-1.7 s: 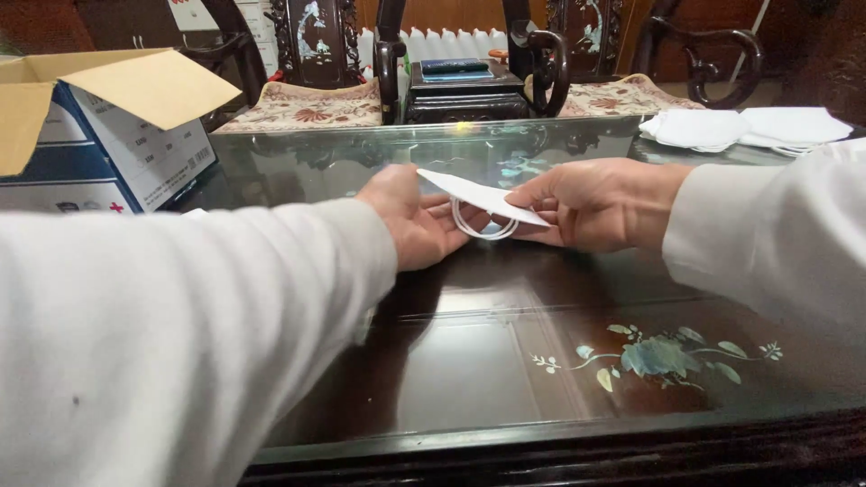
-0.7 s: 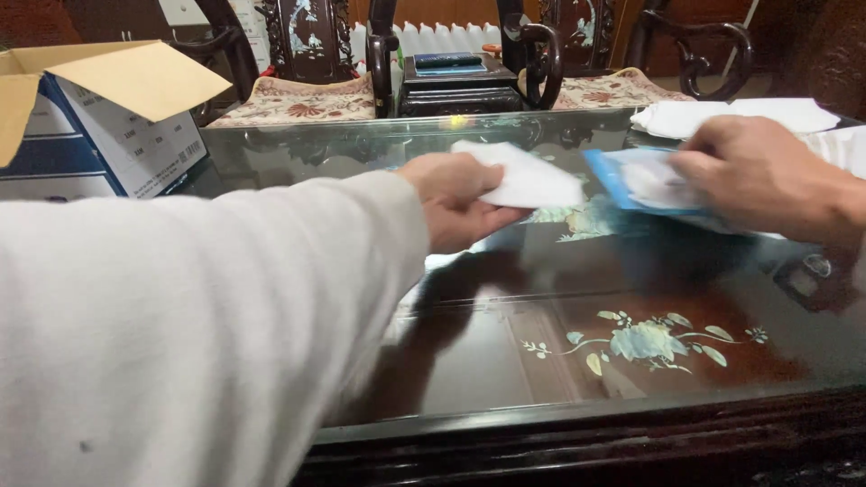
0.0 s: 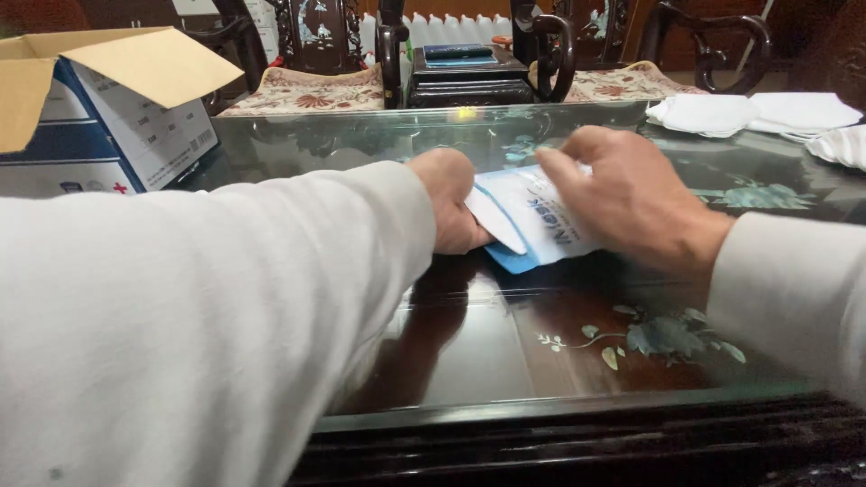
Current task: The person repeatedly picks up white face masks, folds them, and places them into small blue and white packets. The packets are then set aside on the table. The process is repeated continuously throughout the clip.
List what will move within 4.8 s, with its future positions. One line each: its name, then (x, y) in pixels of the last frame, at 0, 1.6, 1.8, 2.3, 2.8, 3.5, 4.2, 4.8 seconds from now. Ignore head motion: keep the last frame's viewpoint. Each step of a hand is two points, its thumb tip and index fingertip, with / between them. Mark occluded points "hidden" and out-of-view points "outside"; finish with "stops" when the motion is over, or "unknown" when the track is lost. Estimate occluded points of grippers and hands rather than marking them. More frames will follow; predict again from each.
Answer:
blue and white mask packet: (548, 216) (617, 211) (705, 210) (707, 209) (710, 208) (724, 210) hidden hidden
white face mask: hidden (168, 215) (168, 215) (158, 225) (169, 156) (482, 161) (478, 162) (492, 161)
left hand: (481, 190)/(496, 177) (395, 222)/(405, 205) (403, 232)/(416, 229) (154, 252)/(75, 255) (147, 170)/(135, 175) (441, 178)/(445, 177) (472, 182)/(462, 197) (473, 187)/(463, 193)
right hand: (527, 159)/(541, 187) (628, 193)/(648, 222) (713, 195)/(722, 213) (731, 197)/(732, 176) (730, 198)/(733, 176) (660, 114)/(673, 108) (505, 187)/(504, 195) (519, 167)/(511, 185)

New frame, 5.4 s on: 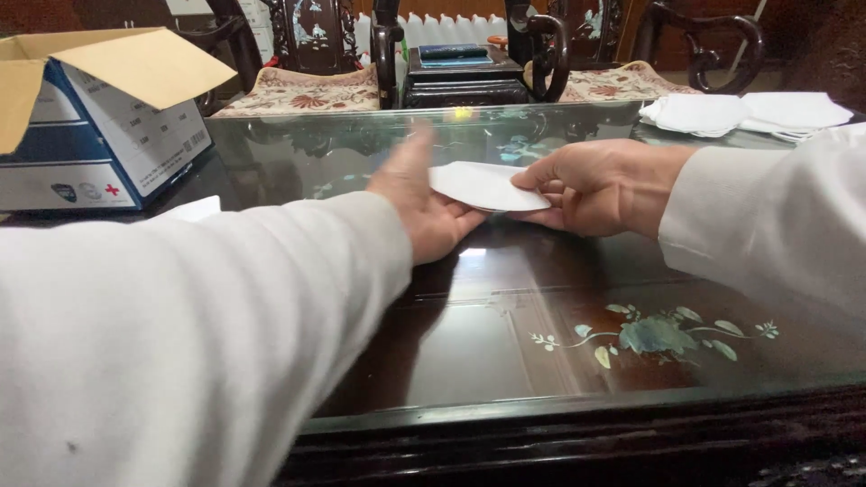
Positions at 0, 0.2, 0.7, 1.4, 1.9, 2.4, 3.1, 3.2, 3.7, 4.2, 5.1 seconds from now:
blue and white mask packet: hidden hidden (687, 194) (512, 219) (537, 215) (540, 217) (537, 221) (549, 213) (713, 206) (711, 207) hidden
white face mask: (189, 210) (189, 210) (189, 210) (189, 210) (189, 210) (189, 210) (189, 210) (189, 210) (157, 240) (159, 229) (510, 172)
left hand: (418, 134)/(461, 178) (468, 187)/(465, 173) (474, 185)/(467, 183) (494, 177)/(485, 186) (514, 159)/(491, 189) (535, 199)/(509, 183) (492, 193)/(467, 189) (483, 190)/(438, 183) (173, 230)/(73, 254) (175, 249)/(121, 241) (493, 189)/(486, 206)
right hand: (516, 184)/(521, 185) (548, 154)/(540, 164) (692, 202)/(696, 211) (513, 180)/(513, 190) (537, 166)/(549, 192) (534, 167)/(545, 164) (533, 193)/(548, 217) (549, 195)/(566, 218) (727, 198)/(747, 219) (726, 196)/(744, 217) (511, 180)/(515, 192)

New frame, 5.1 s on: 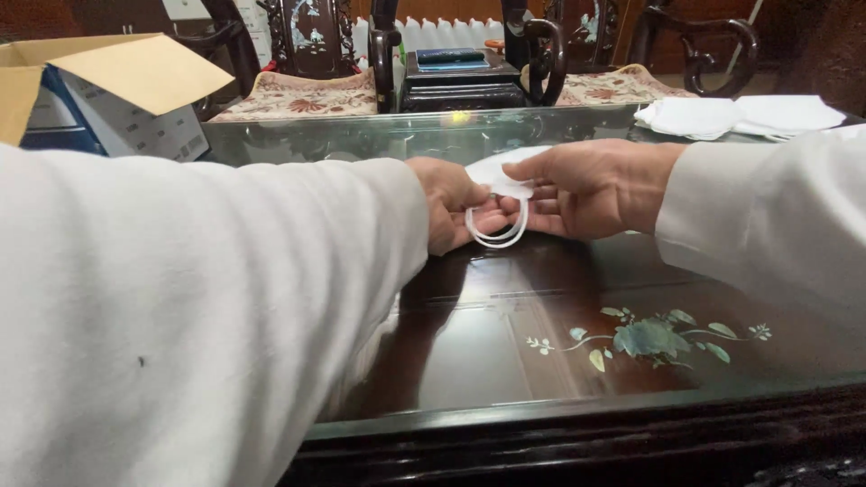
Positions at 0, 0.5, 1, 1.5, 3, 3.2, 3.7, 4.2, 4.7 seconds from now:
blue and white mask packet: hidden hidden hidden (692, 211) (552, 197) (550, 189) (533, 208) (532, 196) (29, 0)
white face mask: (503, 172) (490, 160) (491, 190) (489, 195) hidden hidden hidden hidden hidden
left hand: (489, 189)/(483, 206) (471, 196)/(483, 207) (438, 172)/(468, 194) (471, 193)/(478, 190) (531, 151)/(539, 158) (541, 155)/(516, 178) (488, 185)/(462, 185) (468, 166)/(451, 170) (352, 126)/(352, 138)
right hand: (506, 181)/(510, 192) (508, 193)/(506, 195) (517, 188)/(513, 193) (626, 145)/(644, 131) (563, 136)/(563, 142) (557, 145)/(555, 138) (533, 183)/(530, 172) (547, 165)/(553, 174) (588, 203)/(621, 192)

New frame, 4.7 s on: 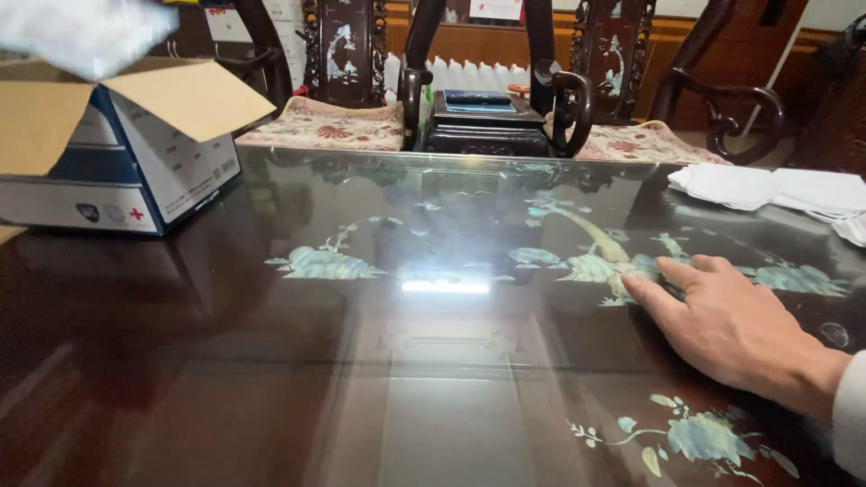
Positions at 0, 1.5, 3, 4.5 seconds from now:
blue and white mask packet: (88, 30) (75, 85) stops
stack of white face masks: (850, 227) (821, 261) (180, 260) (230, 272)
white face mask: hidden hidden (174, 228) (514, 216)
left hand: (388, 173)/(384, 182) (368, 280)/(357, 297) (188, 258)/(118, 235) (496, 250)/(494, 256)
right hand: (629, 276)/(661, 263) (809, 253)/(832, 262) (657, 290)/(674, 281) (561, 226)/(539, 250)

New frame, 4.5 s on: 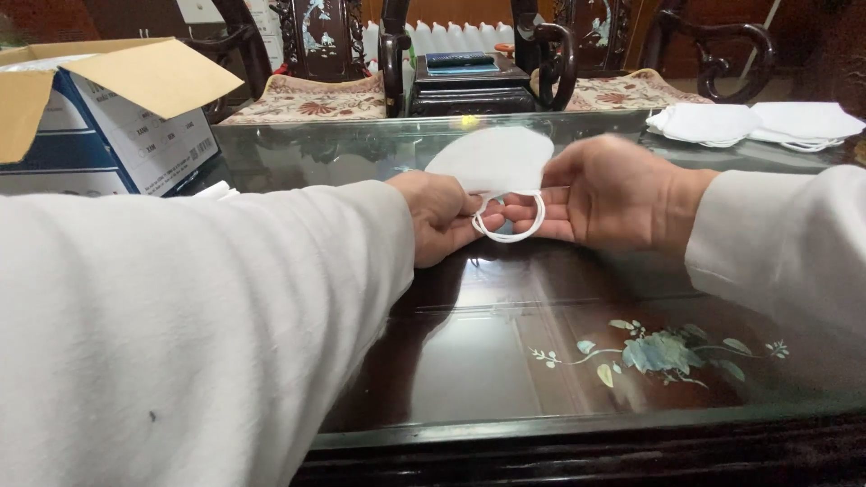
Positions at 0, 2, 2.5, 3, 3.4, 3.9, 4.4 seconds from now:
white face mask: (492, 162) (502, 217) (514, 193) (526, 219) (495, 227) hidden hidden
blue and white mask packet: hidden outside (556, 166) (549, 179) (541, 224) (547, 227) (558, 223)
left hand: (479, 199)/(479, 207) (472, 178)/(471, 217) (496, 170)/(487, 175) (535, 211)/(508, 194) (536, 170)/(518, 195) (505, 229)/(496, 221) (513, 195)/(483, 191)
right hand: (536, 165)/(518, 192) (755, 37)/(741, 53) (557, 211)/(555, 216) (552, 200)/(537, 220) (539, 171)/(531, 162) (538, 187)/(529, 161) (522, 203)/(501, 199)

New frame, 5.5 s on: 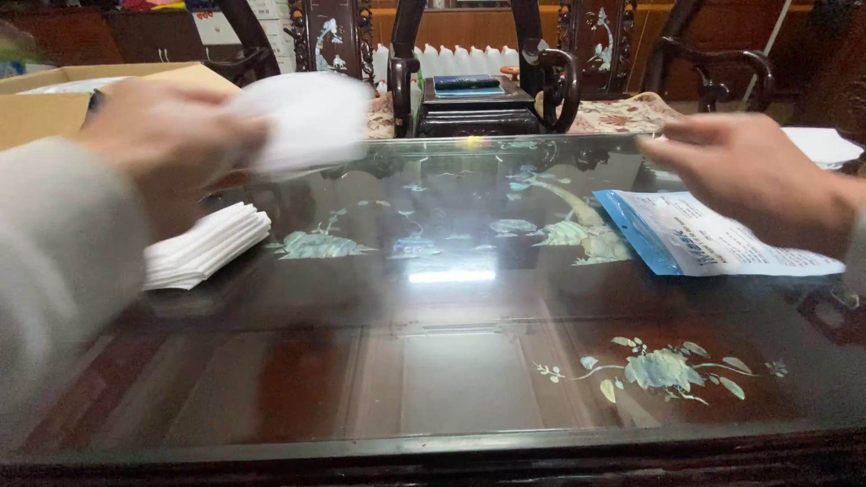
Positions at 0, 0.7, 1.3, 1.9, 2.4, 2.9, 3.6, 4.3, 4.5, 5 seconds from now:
blue and white mask packet: (704, 237) (704, 237) (704, 237) (704, 237) (666, 212) (585, 211) (560, 225) (565, 247) (564, 244) (626, 222)
white face mask: (300, 122) (495, 203) (500, 189) (489, 220) (501, 219) (554, 217) (523, 214) hidden hidden hidden
left hand: (269, 132)/(267, 125) (477, 216)/(474, 230) (474, 219)/(469, 223) (471, 213)/(470, 211) (486, 209)/(483, 201) (532, 217)/(536, 212) (509, 188)/(523, 187) (532, 243)/(519, 234) (516, 250)/(508, 239) (376, 230)/(399, 226)
right hand: (637, 144)/(655, 128) (502, 210)/(503, 222) (519, 203)/(507, 215) (550, 184)/(566, 177) (665, 213)/(673, 239) (605, 201)/(602, 226) (535, 208)/(542, 246) (540, 208)/(533, 205) (531, 223)/(540, 243) (630, 215)/(651, 246)

